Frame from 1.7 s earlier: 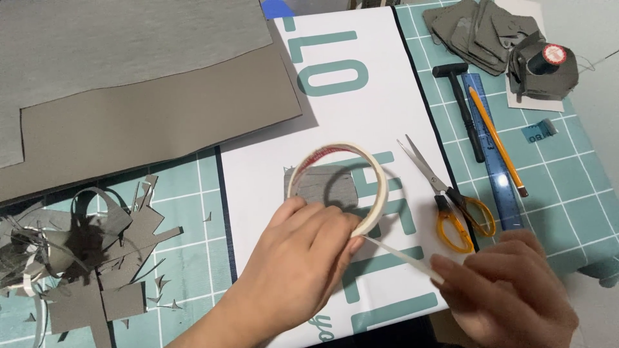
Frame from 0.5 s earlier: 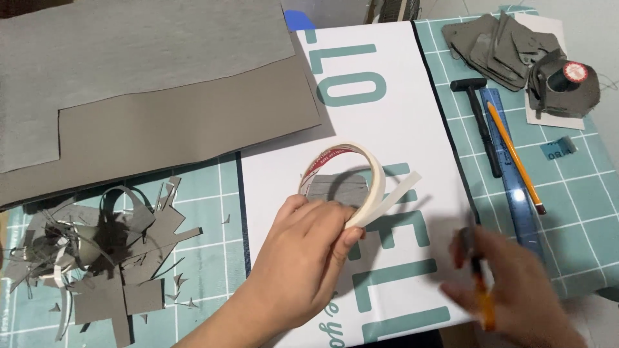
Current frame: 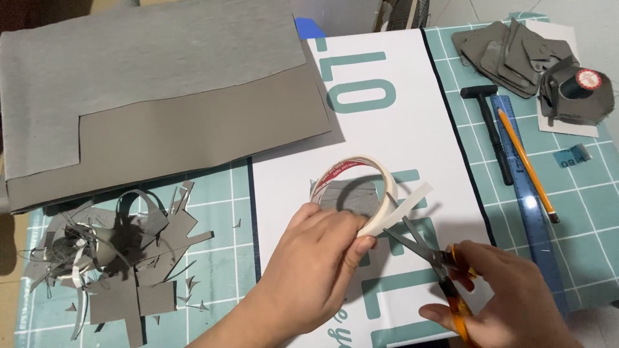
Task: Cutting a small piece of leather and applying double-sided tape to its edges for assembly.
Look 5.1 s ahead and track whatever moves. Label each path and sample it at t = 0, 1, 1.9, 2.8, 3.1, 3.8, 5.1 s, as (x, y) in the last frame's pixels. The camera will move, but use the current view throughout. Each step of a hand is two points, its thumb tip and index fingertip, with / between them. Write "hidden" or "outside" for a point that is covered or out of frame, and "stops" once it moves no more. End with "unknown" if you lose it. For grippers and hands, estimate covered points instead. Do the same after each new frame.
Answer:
roll of double-sided tape: (354, 196) (351, 200) (269, 168) (246, 171) stops
orange-handled scissors: (437, 261) (426, 274) (453, 233) (406, 267) (398, 269) (399, 283) (388, 265)
long white tape strip: hidden (401, 217) hidden (355, 225) (352, 228) (360, 204) (364, 207)
left hand: (364, 239)/(358, 250) (359, 239)/(362, 252) (286, 175)/(260, 210) (352, 232)/(350, 235) (347, 233)/(340, 242) (355, 219)/(357, 213) (363, 224)/(360, 221)
right hand: (420, 312)/(455, 278) (417, 310)/(452, 304) (439, 271)/(447, 264) (433, 279)/(445, 266) (438, 277)/(440, 267) (389, 325)/(397, 325) (379, 318)/(396, 313)

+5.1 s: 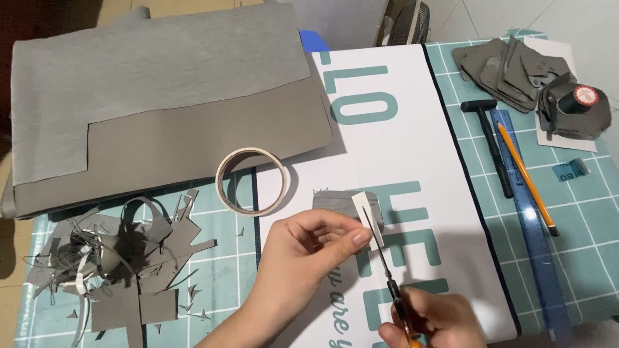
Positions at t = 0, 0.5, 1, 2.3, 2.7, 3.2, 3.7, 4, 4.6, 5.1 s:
orange-handled scissors: (390, 277) (392, 278) (398, 282) (413, 285) (481, 230) (423, 298) (409, 305) (403, 299) (398, 287) (396, 279)
long white tape strip: (368, 219) (367, 220) (368, 220) (362, 220) (393, 253) (363, 220) (363, 221) (380, 237) (387, 249) (388, 245)
left hand: (366, 237)/(364, 233) (364, 235)/(363, 232) (364, 235)/(364, 232) (355, 228)/(357, 232) (389, 263)/(389, 267) (354, 227)/(360, 234) (355, 229)/(360, 231) (376, 245)/(377, 246) (386, 258)/(386, 260) (385, 255)/(385, 258)
right hand: (381, 331)/(398, 326) (401, 298)/(413, 321) (423, 288)/(416, 311) (416, 295)/(410, 318) (416, 269)/(412, 256) (406, 340)/outside (404, 344)/outside (410, 308)/(396, 317) (389, 316)/(396, 344) (383, 309)/(387, 328)

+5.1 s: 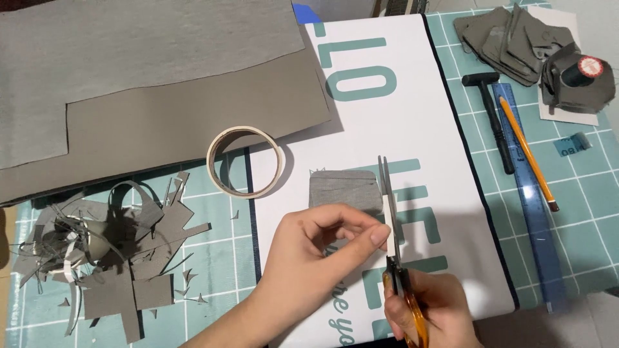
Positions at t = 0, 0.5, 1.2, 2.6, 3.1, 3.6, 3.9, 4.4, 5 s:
orange-handled scissors: (396, 258) (451, 199) (454, 193) stops
small grey leather strip: (344, 200) (344, 200) (344, 200) (375, 193) (379, 193) (383, 193) stops
long white tape strip: (389, 222) (363, 195) (394, 232) (390, 223) stops
left hand: (386, 233)/(386, 236) (351, 206)/(361, 205) (393, 257)/(385, 250) (360, 211)/(351, 214) (358, 206)/(371, 201) (362, 208)/(381, 200) (363, 209)/(382, 203) (363, 210)/(379, 207) (362, 210)/(381, 208)
right hand: (383, 288)/(386, 306) (452, 242)/(476, 244) (406, 230)/(404, 223) (437, 215)/(418, 213) (412, 219)/(410, 209) (407, 217)/(413, 207) (404, 216)/(409, 205) (403, 217)/(410, 210) (406, 217)/(413, 210)

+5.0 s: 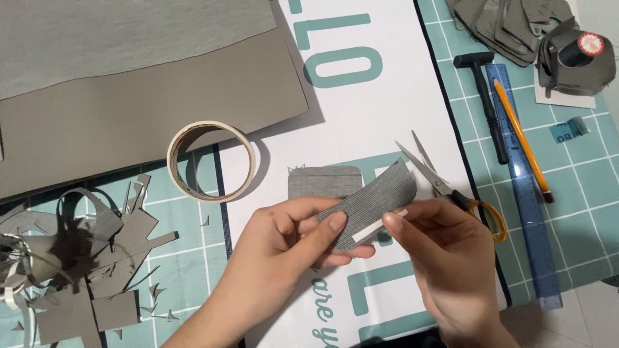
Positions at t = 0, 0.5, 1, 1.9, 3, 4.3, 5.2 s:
left hand: (342, 219)/(364, 214) (343, 222)/(364, 208) (345, 222)/(368, 210) (344, 221)/(366, 207) (363, 254)/(367, 225) (353, 259)/(346, 207) (353, 254)/(349, 208)
right hand: (392, 222)/(400, 213) (397, 223)/(401, 217) (398, 222)/(401, 216) (401, 223)/(404, 219) (394, 228)/(396, 225) (375, 254)/(374, 185) (422, 191)/(400, 215)

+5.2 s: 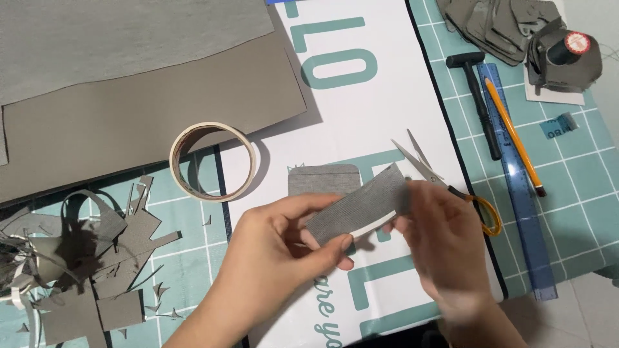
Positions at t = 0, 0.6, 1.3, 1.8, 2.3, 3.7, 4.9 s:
orange-handled scissors: (441, 186) (441, 186) (441, 186) (445, 193) (442, 203) (424, 273) (413, 267)
small grey leather strip: (358, 206) (353, 201) (328, 211) stops
long white tape strip: (371, 225) (346, 216) (331, 227) stops
left hand: (351, 244)/(346, 202) (316, 208)/(326, 206) (294, 183)/(295, 176) (270, 170)/(282, 174) (269, 177)/(282, 182) (340, 220)/(346, 229) (343, 223)/(348, 230)
right hand: (416, 183)/(395, 208) (405, 205)/(398, 190) (459, 224)/(485, 192) (454, 234)/(481, 229) (454, 245)/(470, 229) (426, 311)/(436, 305) (414, 310)/(430, 300)

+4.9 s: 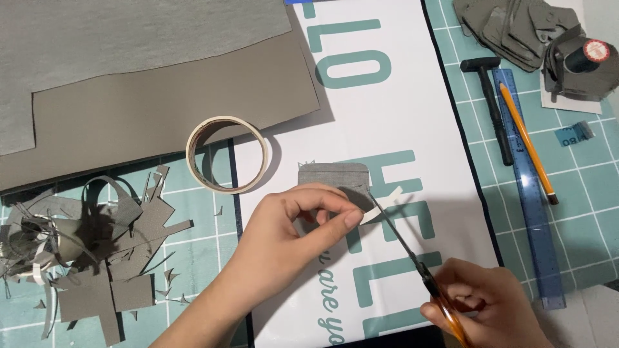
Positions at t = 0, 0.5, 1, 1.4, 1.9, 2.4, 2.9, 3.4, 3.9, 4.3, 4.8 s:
orange-handled scissors: (422, 268) (433, 263) (401, 277) (470, 191) stops
short white tape piece: (391, 196) (353, 177) (352, 166) (327, 134) (366, 155) (392, 168) (399, 167) (396, 167) (379, 147) (342, 126) (343, 153)
short white tape piece: (369, 215) (370, 223) (371, 231) (349, 200) (384, 209) (393, 205) (401, 202) (409, 200) (394, 189) (389, 211) (400, 168)
left hand: (356, 217)/(360, 224) (336, 193)/(348, 188) (360, 235)/(354, 175) (324, 181)/(325, 143) (368, 231)/(363, 161) (368, 234)/(385, 174) (380, 247)/(393, 175) (382, 256)/(388, 174) (366, 230)/(371, 157) (352, 199)/(338, 132) (351, 213)/(341, 159)
right hand: (421, 312)/(438, 302) (426, 307)/(437, 284) (425, 321)/(420, 288) (483, 233)/(510, 222) (477, 214)/(487, 198) (403, 209)/(397, 216) (403, 203)/(386, 218) (420, 200)/(399, 191) (399, 199)/(399, 198) (404, 213)/(403, 207) (405, 198)/(411, 171)

